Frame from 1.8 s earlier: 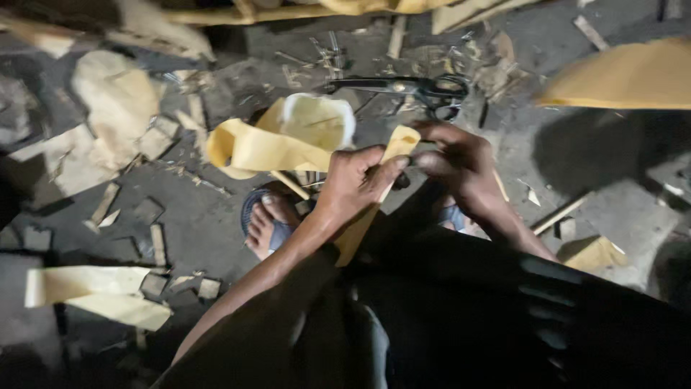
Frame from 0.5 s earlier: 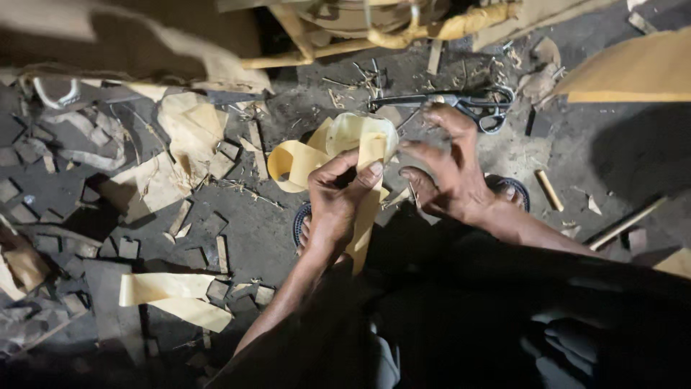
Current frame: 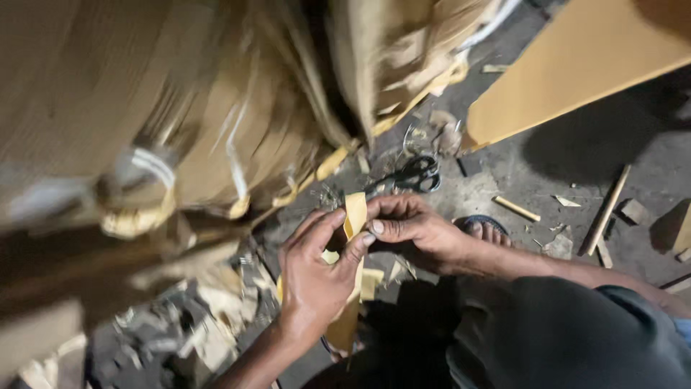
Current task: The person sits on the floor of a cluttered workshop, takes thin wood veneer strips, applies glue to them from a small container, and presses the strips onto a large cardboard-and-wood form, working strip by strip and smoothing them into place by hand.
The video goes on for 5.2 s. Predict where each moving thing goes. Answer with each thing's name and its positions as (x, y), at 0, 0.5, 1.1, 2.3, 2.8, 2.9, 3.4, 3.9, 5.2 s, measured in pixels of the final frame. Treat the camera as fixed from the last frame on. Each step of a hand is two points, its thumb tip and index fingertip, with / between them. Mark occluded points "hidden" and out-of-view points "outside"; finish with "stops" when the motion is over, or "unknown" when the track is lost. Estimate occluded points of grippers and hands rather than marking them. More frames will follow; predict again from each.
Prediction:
thin yellow strip: (354, 265) (478, 127) (498, 10) (571, 80) (547, 26) outside outside (505, 35) (475, 73)
left hand: (370, 235)/(353, 211) (486, 115)/(459, 56) (480, 39)/outside (477, 54)/(475, 23) (512, 39)/(488, 24) (504, 28)/(478, 22) (497, 53)/(482, 30) (524, 65)/(504, 56) (512, 64)/(486, 45)
right hand: (377, 226)/(358, 222) (474, 92)/(480, 100) (496, 35)/(489, 10) (533, 51)/(529, 33) (537, 53)/(507, 19) (551, 37)/(517, 22) (548, 22)/outside outside/(517, 6) (534, 7)/outside

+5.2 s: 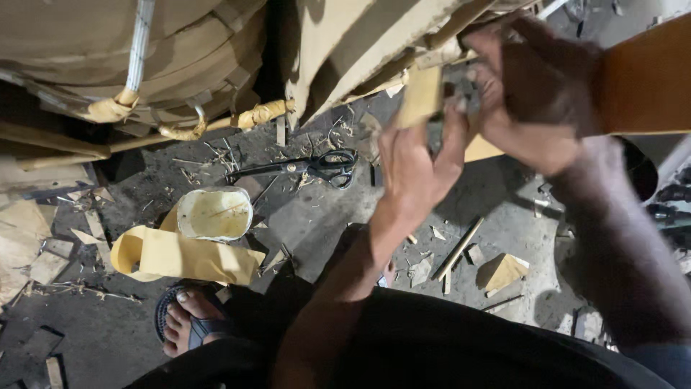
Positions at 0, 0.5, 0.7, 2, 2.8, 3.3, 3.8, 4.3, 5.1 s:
thin yellow strip: (421, 95) (440, 72) (458, 72) (415, 74) (416, 82) (405, 137) (407, 25) (417, 37) (442, 74)
left hand: (451, 103)/(438, 75) (444, 92)/(433, 82) (459, 95)/(457, 93) (413, 104)/(406, 66) (383, 96)/(419, 45) (402, 100)/(418, 54) (391, 89)/(386, 101) (402, 92)/(409, 51) (425, 76)/(435, 59)
right hand: (490, 62)/(469, 28) (480, 83)/(483, 43) (492, 78)/(485, 44) (472, 99)/(514, 70) (412, 123)/(443, 85) (427, 114)/(419, 121) (445, 65)/(475, 79) (471, 65)/(475, 75) (425, 93)/(448, 85)

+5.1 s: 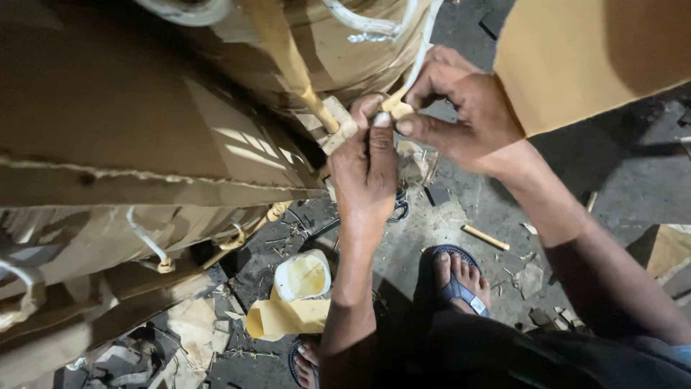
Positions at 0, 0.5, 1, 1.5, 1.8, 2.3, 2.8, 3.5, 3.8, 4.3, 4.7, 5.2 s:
thin yellow strip: (397, 106) (402, 103) (412, 120) (397, 116) (403, 74) (419, 75) (413, 86) (437, 69) (445, 63) (421, 85) (411, 90) (412, 83)
left hand: (379, 118)/(385, 98) (383, 112)/(383, 93) (386, 124)/(382, 91) (398, 106)/(397, 106) (388, 103)/(401, 101) (408, 106)/(396, 93) (405, 99)/(406, 71) (436, 101)/(432, 84) (427, 105)/(426, 64) (411, 124)/(419, 78) (409, 122)/(408, 82) (414, 97)/(405, 91)
right hand: (391, 130)/(411, 111) (426, 117)/(422, 106) (421, 130)/(439, 150) (400, 157)/(395, 93) (452, 115)/(432, 85) (462, 88)/(440, 44) (421, 98)/(432, 57) (338, 287)/(317, 266) (328, 292)/(316, 272) (465, 118)/(450, 96) (433, 77)/(428, 78) (451, 67)/(442, 63)

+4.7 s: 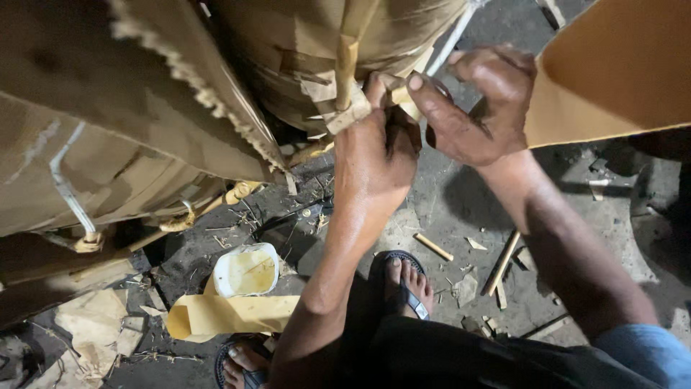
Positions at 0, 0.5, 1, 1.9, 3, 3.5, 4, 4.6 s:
thin yellow strip: (404, 95) (404, 89) (403, 66) (401, 97) hidden hidden hidden hidden
left hand: (394, 128)/(401, 86) (403, 104)/(393, 96) (390, 96)/(402, 113) (394, 111)/(389, 75) (425, 9)/outside (428, 17)/outside (327, 270)/(381, 251) (293, 317)/(287, 299)
right hand: (428, 87)/(427, 86) (446, 82)/(441, 75) (428, 91)/(420, 88) (437, 78)/(407, 76) outside unknown

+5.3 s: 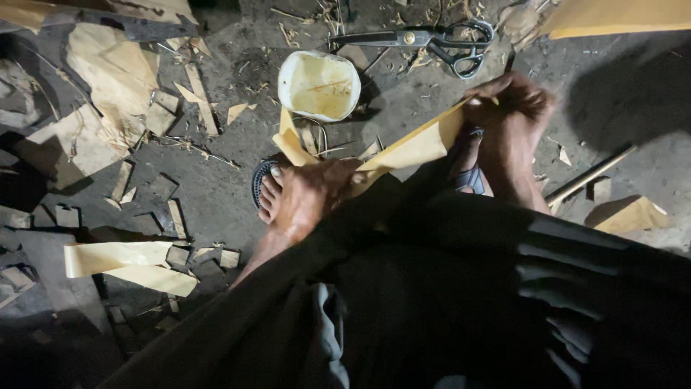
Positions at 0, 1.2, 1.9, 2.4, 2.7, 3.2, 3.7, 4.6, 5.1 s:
long curled yellow strip: (294, 146) (202, 157) stops
short torn yellow strip: hidden (413, 128) (386, 141) (378, 149) (358, 138) (358, 141) (315, 125) (308, 160) (402, 155)
left hand: (345, 181)/(357, 161) (374, 155)/(368, 120) (312, 144)/(330, 137) (332, 144)/(324, 122) (337, 129)/(323, 99) (348, 141)/(339, 118) (251, 107)/(244, 106) (313, 130)/(312, 118) (465, 72)/(458, 44)
right hand: (474, 103)/(478, 99) (446, 113)/(470, 65) (457, 129)/(460, 123) (426, 133)/(422, 102) (374, 130)/(368, 103) (367, 142)/(371, 121) (397, 165)/(393, 155) (373, 142)/(334, 97) (466, 116)/(471, 52)

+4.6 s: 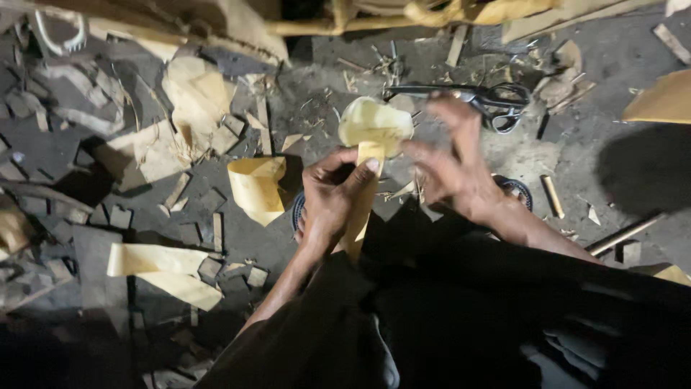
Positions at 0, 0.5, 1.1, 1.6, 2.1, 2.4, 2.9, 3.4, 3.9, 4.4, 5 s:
short torn yellow strip: (365, 192) (486, 195) outside outside outside outside outside hidden hidden hidden hidden
left hand: (373, 166)/(373, 156) (547, 134)/(544, 111) unknown
right hand: (430, 183)/(401, 141) (544, 169)/(550, 118) outside outside outside outside unknown

